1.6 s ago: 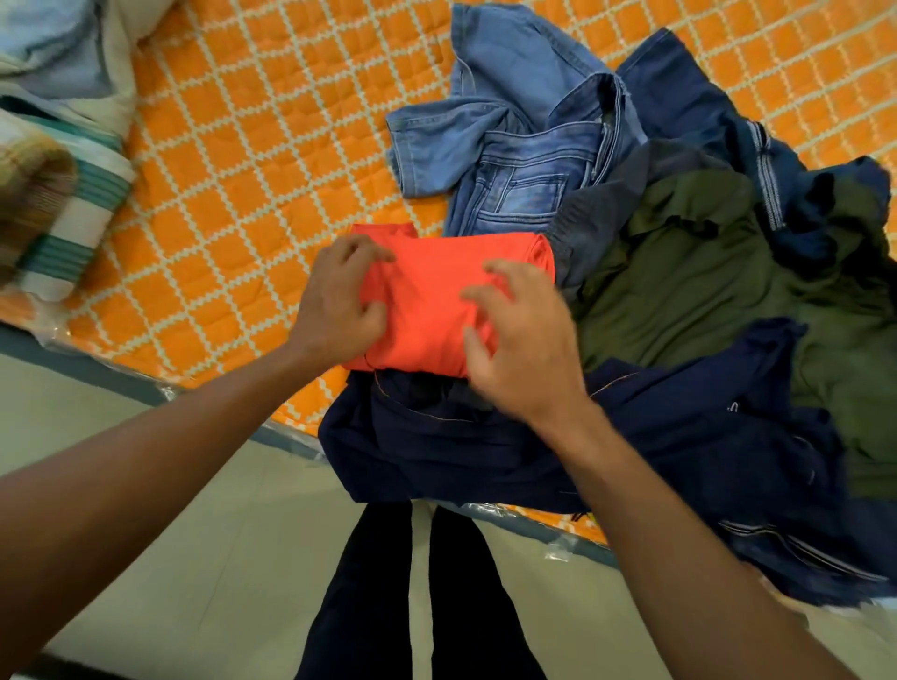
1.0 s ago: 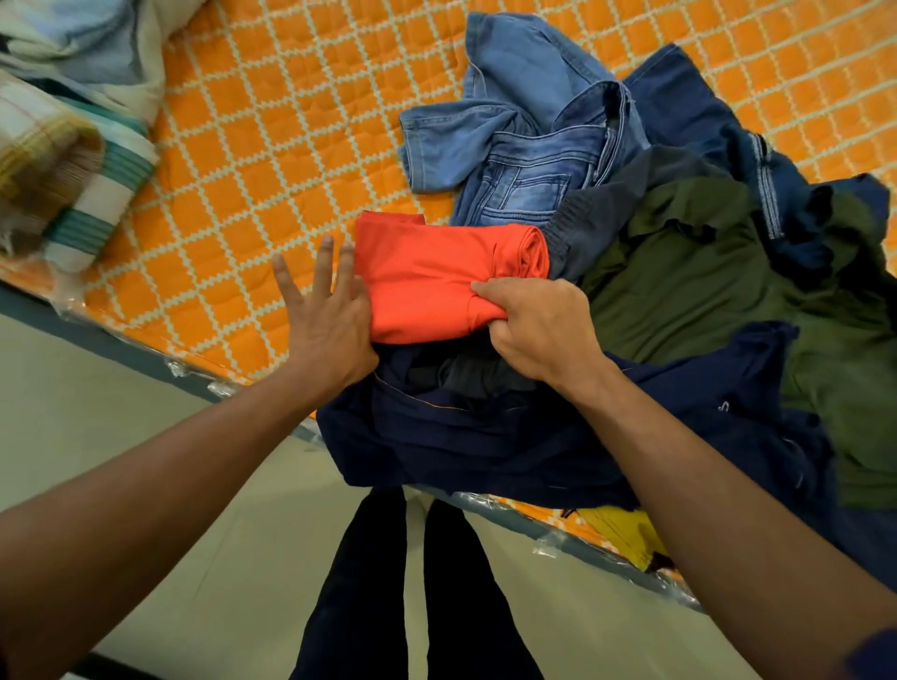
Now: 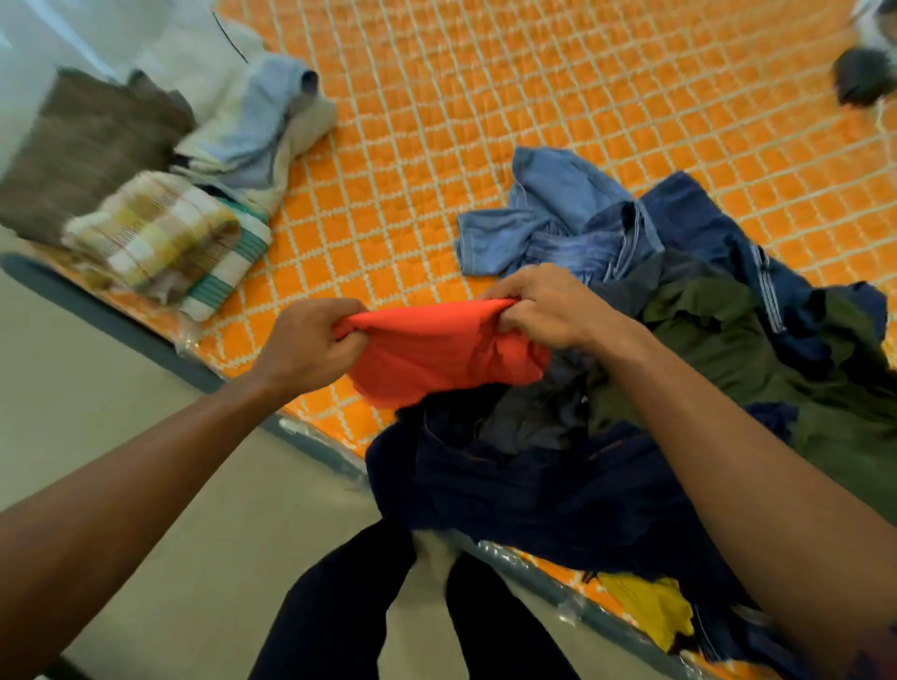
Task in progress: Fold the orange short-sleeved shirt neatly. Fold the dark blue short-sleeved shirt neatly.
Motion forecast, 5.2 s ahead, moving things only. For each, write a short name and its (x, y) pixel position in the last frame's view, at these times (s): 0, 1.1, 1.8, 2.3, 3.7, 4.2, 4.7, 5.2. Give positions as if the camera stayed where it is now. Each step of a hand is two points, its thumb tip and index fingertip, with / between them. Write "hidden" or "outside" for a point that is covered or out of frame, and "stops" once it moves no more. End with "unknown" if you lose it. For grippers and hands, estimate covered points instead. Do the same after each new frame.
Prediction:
orange shirt: (440, 348) outside outside (131, 1) (172, 51) stops
dark green shirt: (743, 372) (743, 372) (743, 372) (743, 372) (743, 372) (743, 372) (743, 372) (849, 435)
light blue jeans: (563, 224) (563, 224) (563, 224) (563, 224) (563, 224) (563, 224) (556, 239) (571, 245)
left hand: (357, 332)/(363, 338) (119, 42)/(125, 33) (89, 18)/(94, 12) (147, 57)/(144, 48) (239, 113)/(245, 116) (514, 340)/(509, 299) (544, 350)/(509, 301) (562, 366)/(561, 326)
right hand: (506, 327)/(478, 319) outside outside outside (309, 103)/(306, 99) (556, 330)/(573, 287) (633, 387)/(679, 335) (754, 353)/(760, 371)

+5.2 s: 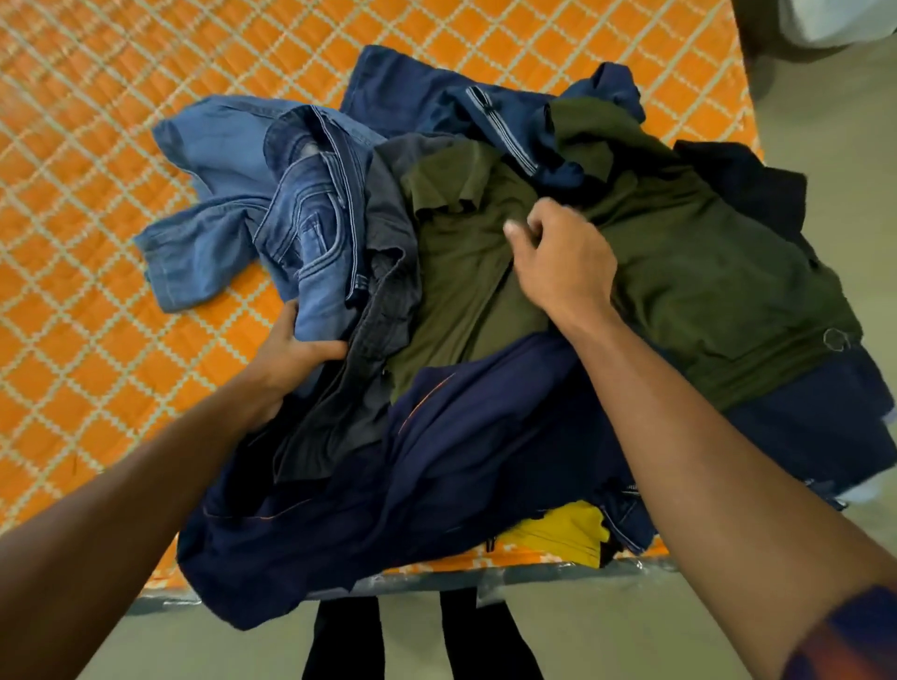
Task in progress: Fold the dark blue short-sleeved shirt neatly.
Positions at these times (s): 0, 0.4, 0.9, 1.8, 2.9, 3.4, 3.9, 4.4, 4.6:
dark blue sleeveless shirt: (448, 470) (448, 470) (448, 470) (162, 350) (142, 385) (138, 368) (95, 384) (97, 408) (93, 423)
dark green shirt: (624, 266) (711, 242) (610, 363) stops
light blue jeans: (280, 210) (387, 192) stops
left hand: (348, 352)/(326, 307) (469, 326)/(438, 278) (537, 407)/(517, 330) outside outside outside outside outside outside/(10, 635)
right hand: (513, 223)/(533, 239) (659, 191)/(652, 225) (587, 305)/(608, 274) (166, 286)/(151, 242) (43, 247)/(37, 204) (190, 479)/(208, 486) (200, 412)/(220, 388) (274, 492)/(258, 432) (256, 499)/(230, 472)

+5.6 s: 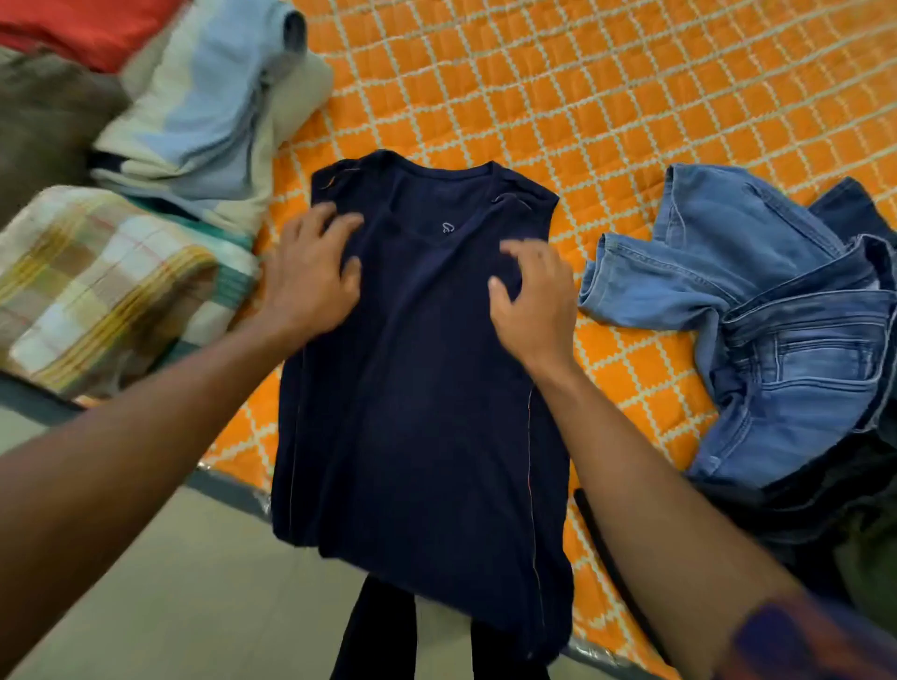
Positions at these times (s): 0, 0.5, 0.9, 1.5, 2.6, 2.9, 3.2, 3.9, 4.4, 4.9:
dark blue sleeveless shirt: (425, 386) (427, 340) (437, 322) (432, 326) (415, 351) (394, 366) (352, 380) (366, 371) (364, 365) (357, 342)
left hand: (357, 264)/(354, 227) (369, 101)/(363, 95) (457, 138)/(447, 92) (536, 260)/(516, 223) (521, 425)/(527, 401) (448, 451)/(460, 479) (269, 474)/(272, 488) (388, 313)/(362, 271) (398, 302)/(358, 250) (355, 335)/(313, 294)
right hand: (497, 280)/(507, 249) (556, 164)/(551, 164) (549, 139)/(578, 134) (554, 194)/(578, 185) (551, 249)/(561, 245) (466, 201)/(461, 177) (318, 202)/(332, 170) (371, 175)/(347, 132) (362, 130)/(357, 106) (383, 178)/(403, 149)

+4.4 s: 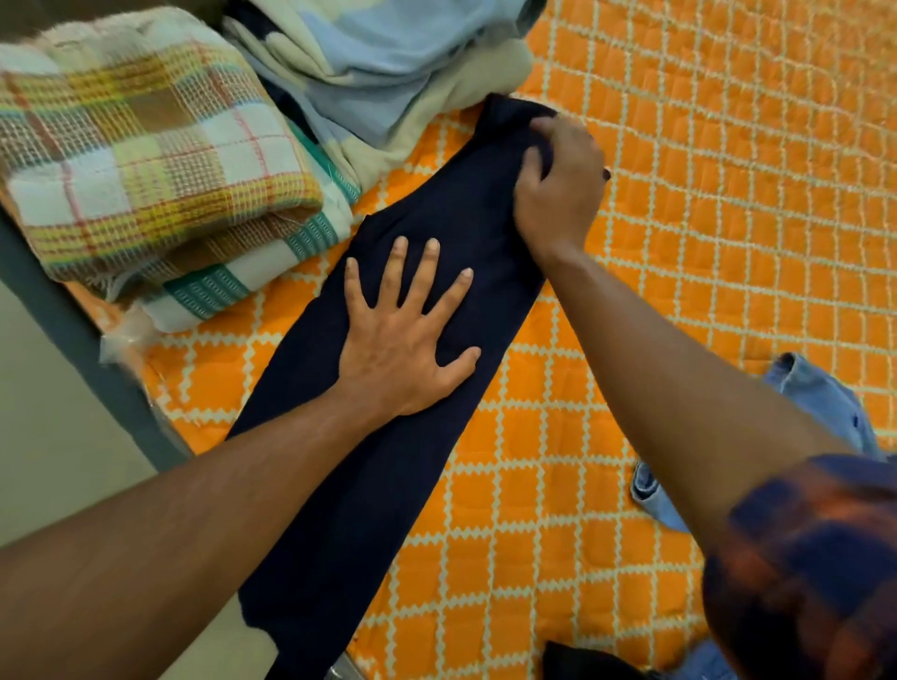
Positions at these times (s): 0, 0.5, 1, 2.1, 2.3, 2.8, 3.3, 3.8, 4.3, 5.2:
dark blue sleeveless shirt: (399, 393) (408, 367) (405, 389) outside (509, 645) (503, 446) (501, 436) (498, 609) (512, 555) (552, 548)
left hand: (473, 346)/(461, 268) (413, 360)/(391, 289) (274, 514)/(231, 438) outside (426, 585)/(441, 614) (468, 487)/(474, 433) (414, 555)/(445, 510) (435, 545)/(451, 550) (486, 560)/(506, 493) (519, 500)/(510, 465)
right hand: (534, 151)/(540, 123) (534, 214)/(566, 194) (344, 618)/(413, 551) outside (604, 652)/(613, 663) (557, 507)/(555, 480) (530, 575)/(506, 537) (567, 589)/(557, 594) (505, 565)/(529, 504) (564, 521)/(581, 480)

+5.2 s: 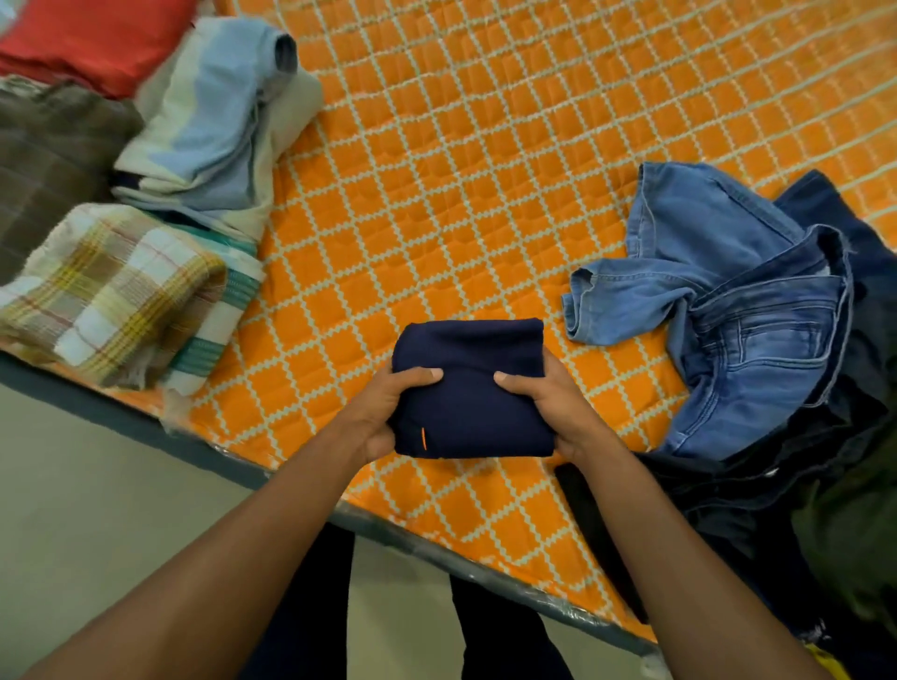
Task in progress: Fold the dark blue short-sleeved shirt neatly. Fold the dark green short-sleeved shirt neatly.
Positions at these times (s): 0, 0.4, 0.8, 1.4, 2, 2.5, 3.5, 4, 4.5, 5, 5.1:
dark blue sleeveless shirt: (472, 388) (268, 122) outside outside outside (79, 4) stops
dark green shirt: (852, 526) hidden hidden hidden hidden hidden outside outside (726, 465) (718, 449) (720, 448)
left hand: (447, 374)/(444, 359) (203, 107)/(249, 103) outside (51, 34)/(51, 40) (68, 36)/outside (143, 65)/(158, 64) (773, 441)/(755, 381) (813, 441)/(814, 466) (567, 451)/(557, 456) (574, 552)/(582, 472) (561, 518)/(570, 467)
right hand: (492, 373)/(499, 343) (299, 100)/(317, 81) outside outside (76, 24)/outside (272, 76)/(273, 71) outside (830, 588)/(811, 577) (624, 453)/(622, 398) (640, 549)/(627, 494) (649, 538)/(627, 489)

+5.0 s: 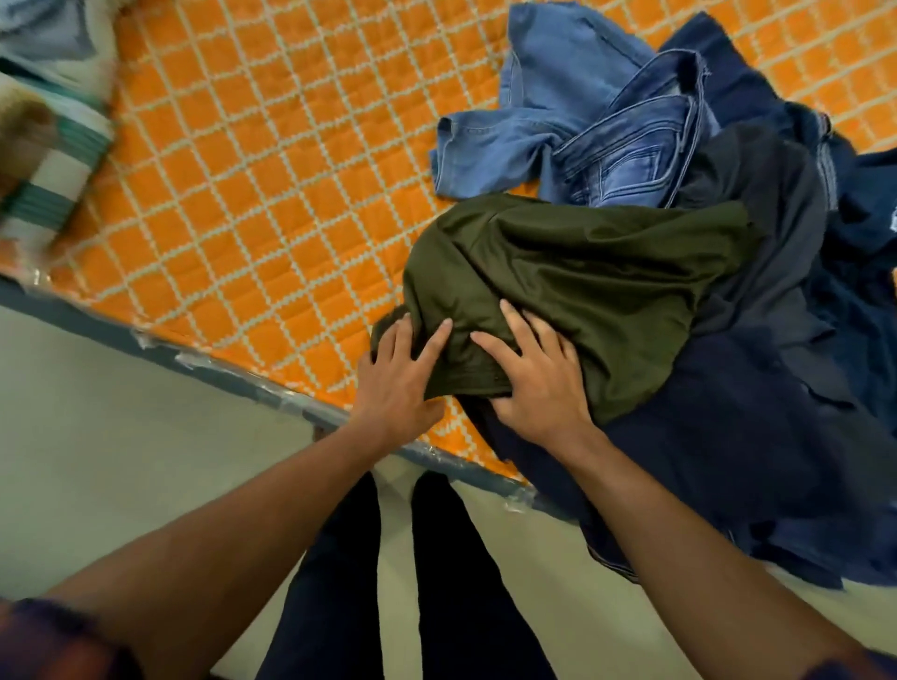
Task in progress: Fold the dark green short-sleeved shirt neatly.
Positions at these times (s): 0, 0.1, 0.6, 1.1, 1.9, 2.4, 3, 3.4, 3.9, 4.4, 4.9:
dark green shirt: (568, 287) (568, 284) (407, 235) outside hidden hidden hidden hidden hidden (27, 250) hidden
left hand: (438, 399)/(441, 320) (423, 367)/(434, 320) (147, 211)/(189, 211) outside unknown
right hand: (494, 388)/(479, 335) (496, 373)/(479, 331) (500, 221)/(484, 178) (277, 57)/(254, 69) unknown

